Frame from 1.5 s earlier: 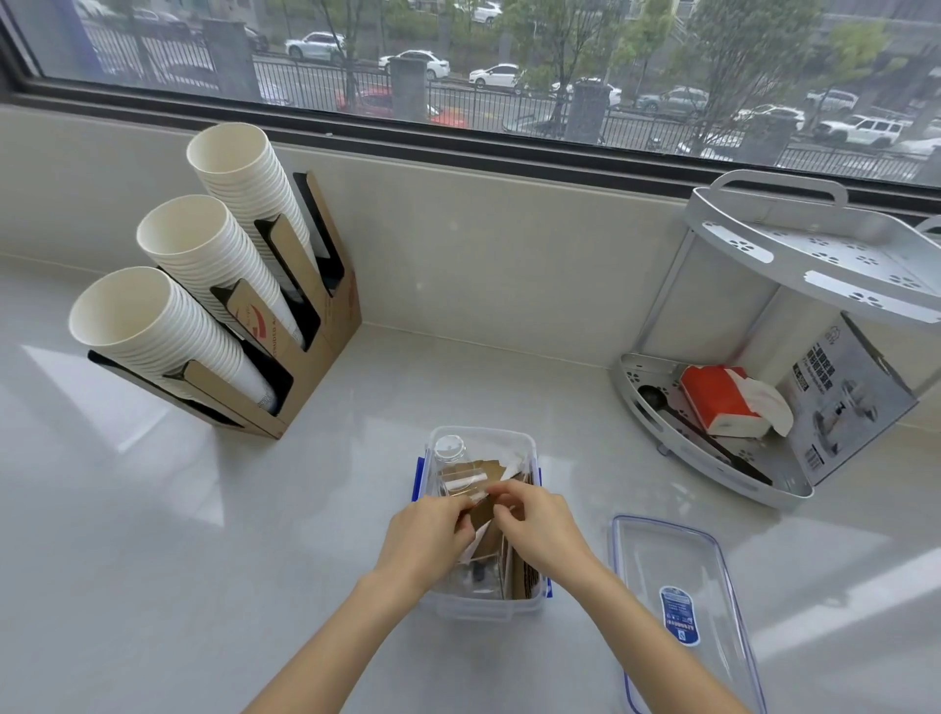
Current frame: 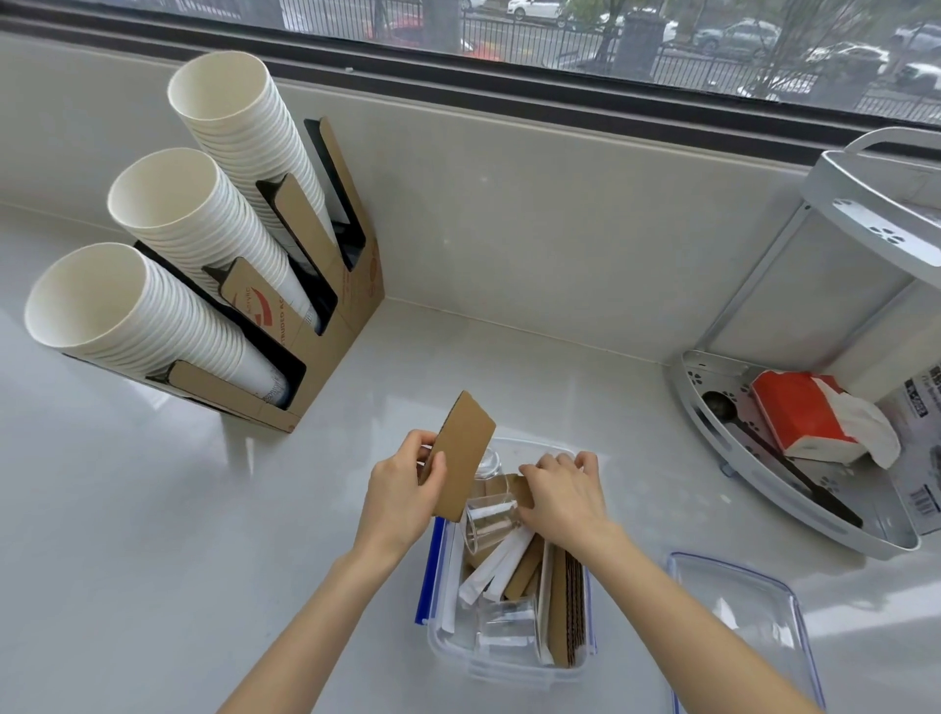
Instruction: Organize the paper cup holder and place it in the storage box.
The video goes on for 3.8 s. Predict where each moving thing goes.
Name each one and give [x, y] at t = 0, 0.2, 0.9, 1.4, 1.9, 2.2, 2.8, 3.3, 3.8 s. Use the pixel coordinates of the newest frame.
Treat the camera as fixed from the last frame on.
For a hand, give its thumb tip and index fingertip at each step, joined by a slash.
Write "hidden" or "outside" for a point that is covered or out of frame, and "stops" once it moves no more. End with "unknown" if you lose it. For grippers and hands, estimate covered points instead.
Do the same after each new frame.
brown cardboard cup sleeves: [462, 453] [461, 456] [461, 453] [466, 449] [484, 452] [505, 479] [479, 471] [466, 460] [462, 459]
left hand: [441, 440]/[441, 431] [440, 443]/[440, 432] [434, 440]/[434, 430] [440, 439]/[442, 429] [455, 449]/[462, 446] [474, 446]/[485, 439] [467, 453]/[457, 435] [454, 447]/[443, 431] [451, 446]/[441, 432]
right hand: [522, 482]/[527, 468] [523, 490]/[532, 477] [551, 480]/[544, 484] [549, 488]/[540, 468] [550, 451]/[542, 440] [525, 433]/[524, 411] [546, 427]/[544, 403] [542, 482]/[538, 474] [522, 490]/[533, 480]

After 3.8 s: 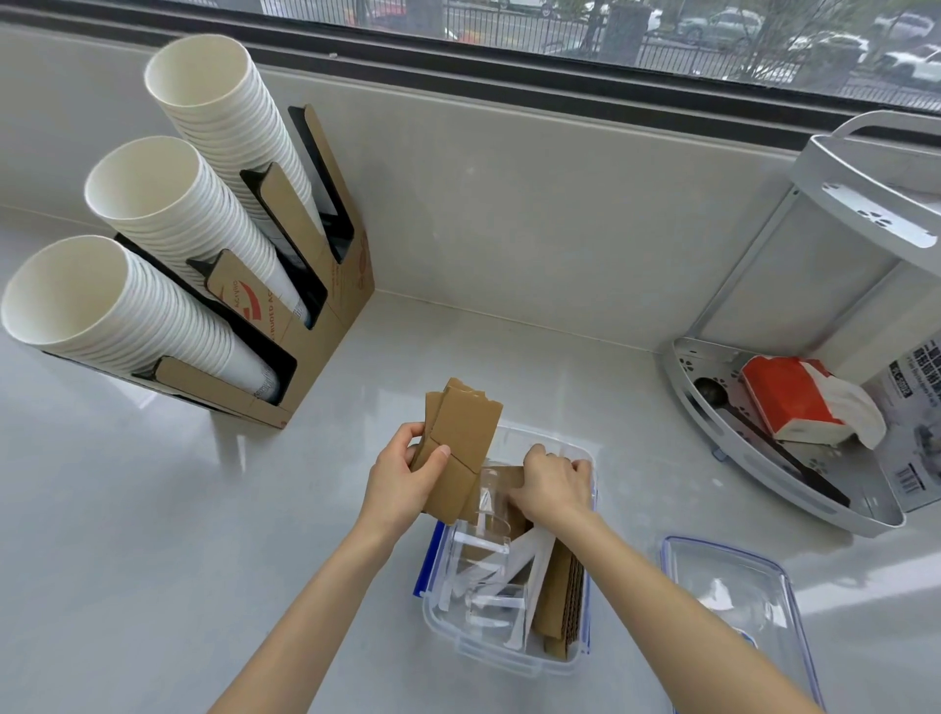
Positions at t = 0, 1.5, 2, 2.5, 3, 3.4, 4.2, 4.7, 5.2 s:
brown cardboard cup sleeves: [459, 449] [526, 504] [508, 499] [535, 506] [599, 524] [649, 554] [596, 575] [557, 617] [560, 628]
white paper-wrapped straws: [503, 564] [503, 564] [503, 564] [503, 564] [503, 564] [542, 558] [522, 520] [521, 524] [522, 529]
left hand: [447, 437]/[437, 423] [473, 435]/[485, 430] [489, 454]/[484, 429] [514, 463]/[488, 391] [531, 468]/[532, 440] [562, 544]/[543, 522] [511, 484]/[502, 498] [515, 486]/[500, 498] [514, 493]/[503, 498]
right hand: [518, 479]/[529, 469] [538, 407]/[537, 393] [531, 415]/[547, 390] [526, 445]/[520, 412] [574, 451]/[589, 425] [622, 487]/[642, 462] [578, 500]/[600, 486] [544, 538]/[577, 469] [527, 524]/[554, 484]

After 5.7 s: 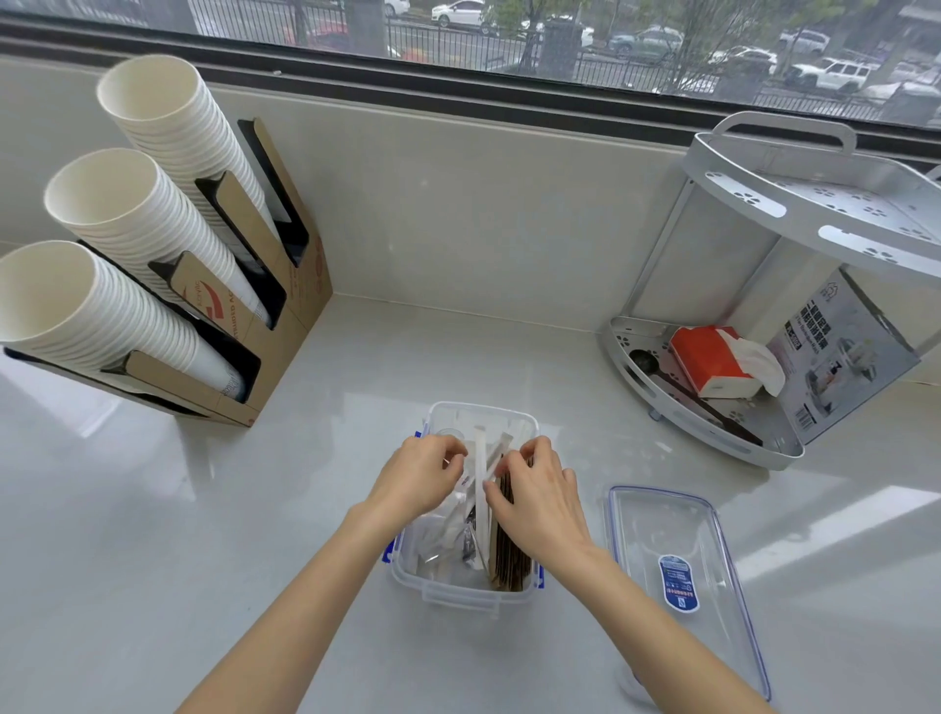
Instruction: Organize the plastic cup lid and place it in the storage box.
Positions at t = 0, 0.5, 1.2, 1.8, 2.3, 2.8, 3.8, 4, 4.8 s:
small clear plastic cup: hidden [449, 497] [435, 447] [434, 446] [436, 459] [435, 446] [400, 425] [402, 422] [449, 441]
small clear plastic cup: hidden hidden [474, 497] [498, 437] [464, 415] [443, 437] hidden hidden hidden
small clear plastic cup: hidden hidden hidden hidden hidden hidden [447, 444] [463, 413] [454, 433]
left hand: [457, 447]/[465, 442] [447, 509]/[456, 456] [443, 443]/[437, 406] [443, 455]/[430, 400] [457, 475]/[443, 421] [464, 457]/[443, 415] [420, 434]/[396, 397] [421, 436]/[397, 394] [466, 469]/[458, 396]
right hand: [485, 470]/[496, 466] [452, 519]/[463, 516] [496, 469]/[496, 485] [526, 412]/[521, 427] [491, 399]/[490, 414] [443, 455]/[443, 459] [460, 421]/[448, 415] [483, 394]/[464, 392] [453, 435]/[445, 415]

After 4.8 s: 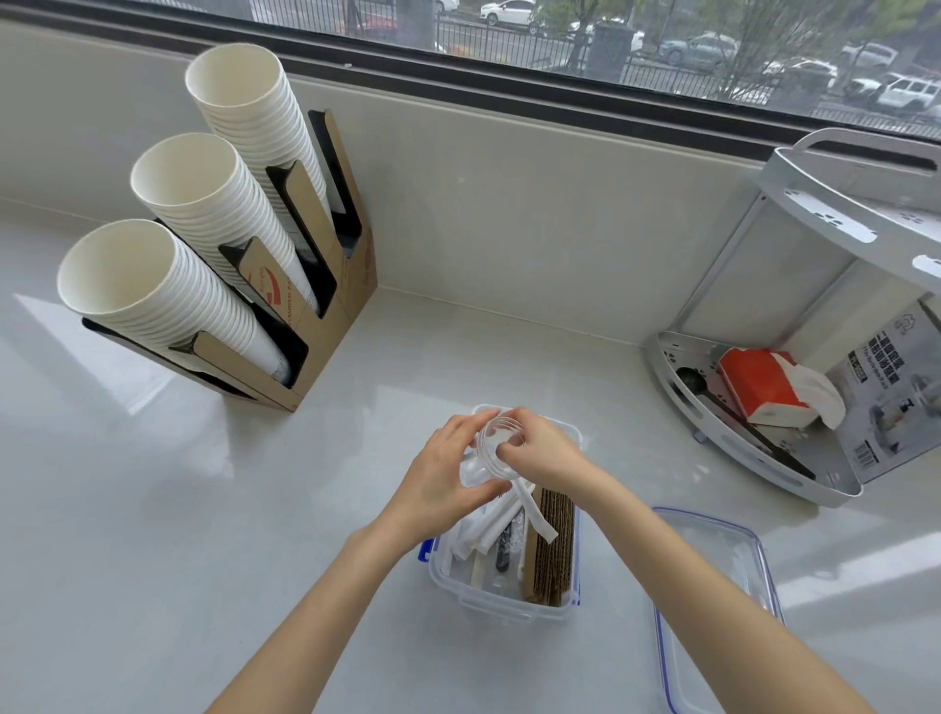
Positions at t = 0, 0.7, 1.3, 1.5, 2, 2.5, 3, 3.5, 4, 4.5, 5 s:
small clear plastic cup: [496, 446] [524, 431] [569, 415] [567, 414] [569, 416] [567, 420] [540, 434] [539, 465] [516, 513] [510, 546] [514, 540]
white paper-wrapped straws: [488, 523] [488, 523] [488, 534] [484, 551] [479, 551] [486, 508] [462, 545] stops
left hand: [514, 477]/[511, 402] [505, 465]/[485, 405] [522, 475]/[507, 479] [530, 498]/[514, 473] [504, 482]/[508, 455] [495, 486]/[507, 469] [507, 516]/[499, 518] [516, 535]/[520, 534] [521, 526]/[511, 467] [518, 527]/[492, 515] [500, 472]/[517, 460]
right hand: [499, 440]/[490, 419] [541, 419]/[530, 421] [575, 410]/[568, 410] [572, 413]/[565, 415] [576, 419]/[562, 417] [575, 422]/[560, 420] [556, 426]/[537, 423] [554, 441]/[535, 433] [529, 481]/[513, 477] [539, 475]/[516, 469] [520, 462]/[514, 454]

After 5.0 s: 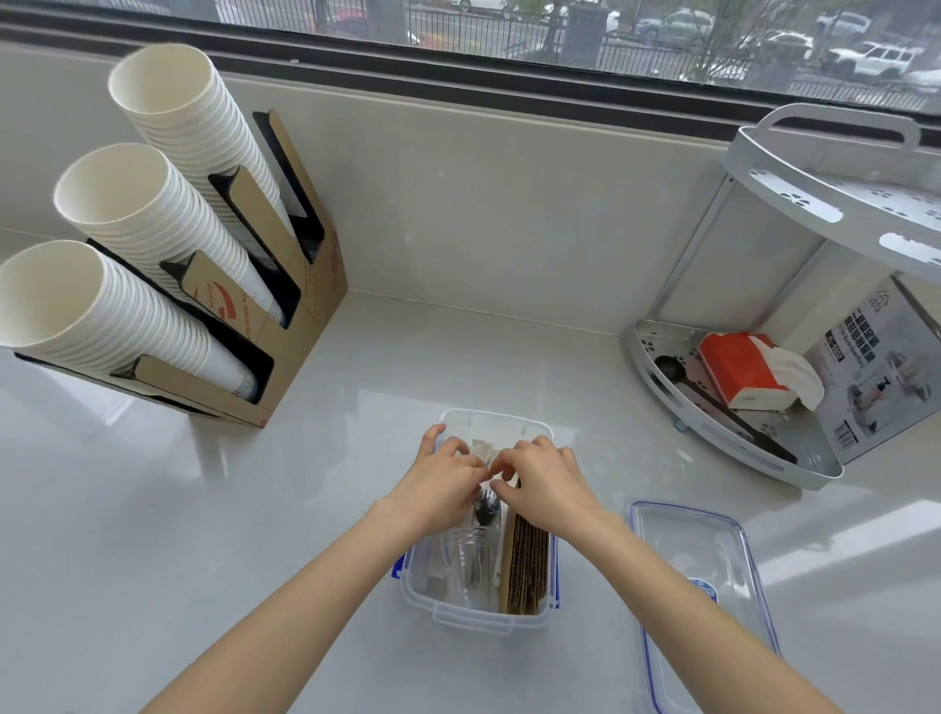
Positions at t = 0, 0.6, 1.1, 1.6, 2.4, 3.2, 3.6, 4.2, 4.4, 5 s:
white paper-wrapped straws: [438, 552] [438, 552] [438, 552] [438, 552] [438, 552] [450, 494] [454, 480] [445, 561] stops
white plastic spoon: hidden hidden hidden hidden [505, 490] [505, 490] [505, 490] [528, 470] [526, 470] [467, 483]
left hand: [475, 478]/[493, 463] [458, 474]/[464, 471] [457, 488]/[456, 487] [444, 506]/[460, 510] [447, 521]/[456, 532] [455, 550]/[441, 551] [454, 523]/[450, 530] [508, 469]/[519, 455] [511, 467]/[517, 464] [481, 401]/[488, 397]
right hand: [494, 467]/[489, 458] [462, 513]/[469, 514] [491, 508]/[486, 513] [496, 521]/[473, 511] [499, 512]/[495, 518] [502, 511]/[497, 510] [499, 512]/[497, 515] [505, 512]/[503, 522] stops

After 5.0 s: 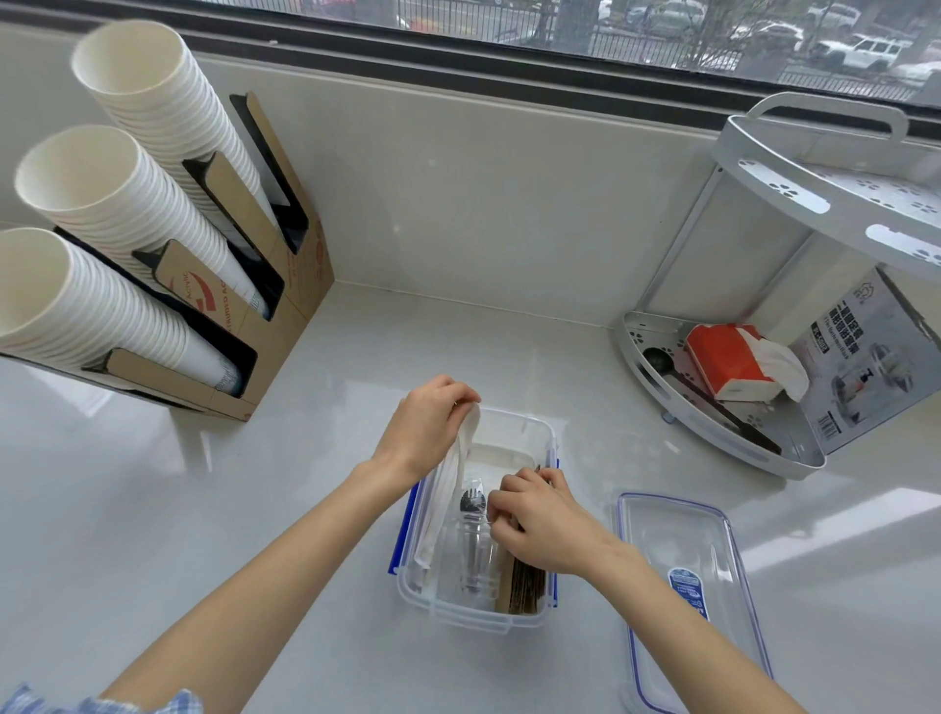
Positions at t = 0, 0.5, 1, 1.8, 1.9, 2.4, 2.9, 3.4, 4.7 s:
brown cardboard cup sleeves: [522, 583] [522, 583] [522, 583] [526, 561] [526, 558] [517, 557] [518, 563] [513, 562] [541, 575]
white plastic spoon: [451, 478] [440, 546] [443, 543] hidden hidden hidden hidden hidden [483, 546]
clear storage box with blue clips: [479, 520] [479, 520] [479, 520] [479, 520] [479, 520] [479, 520] [479, 520] [479, 520] [512, 555]
left hand: [468, 394]/[475, 391] [472, 454]/[479, 454] [451, 480]/[455, 464] [447, 488]/[473, 463] [449, 483]/[477, 455] [517, 484]/[524, 449] [523, 502]/[537, 471] [513, 489]/[522, 458] [462, 513]/[454, 472]
right hand: [489, 508]/[493, 520] [489, 502]/[495, 514] [498, 513]/[479, 503] [521, 486]/[496, 455] [528, 481]/[505, 445] [547, 481]/[522, 444] [544, 489]/[525, 443] [544, 487]/[523, 450] [577, 532]/[577, 489]

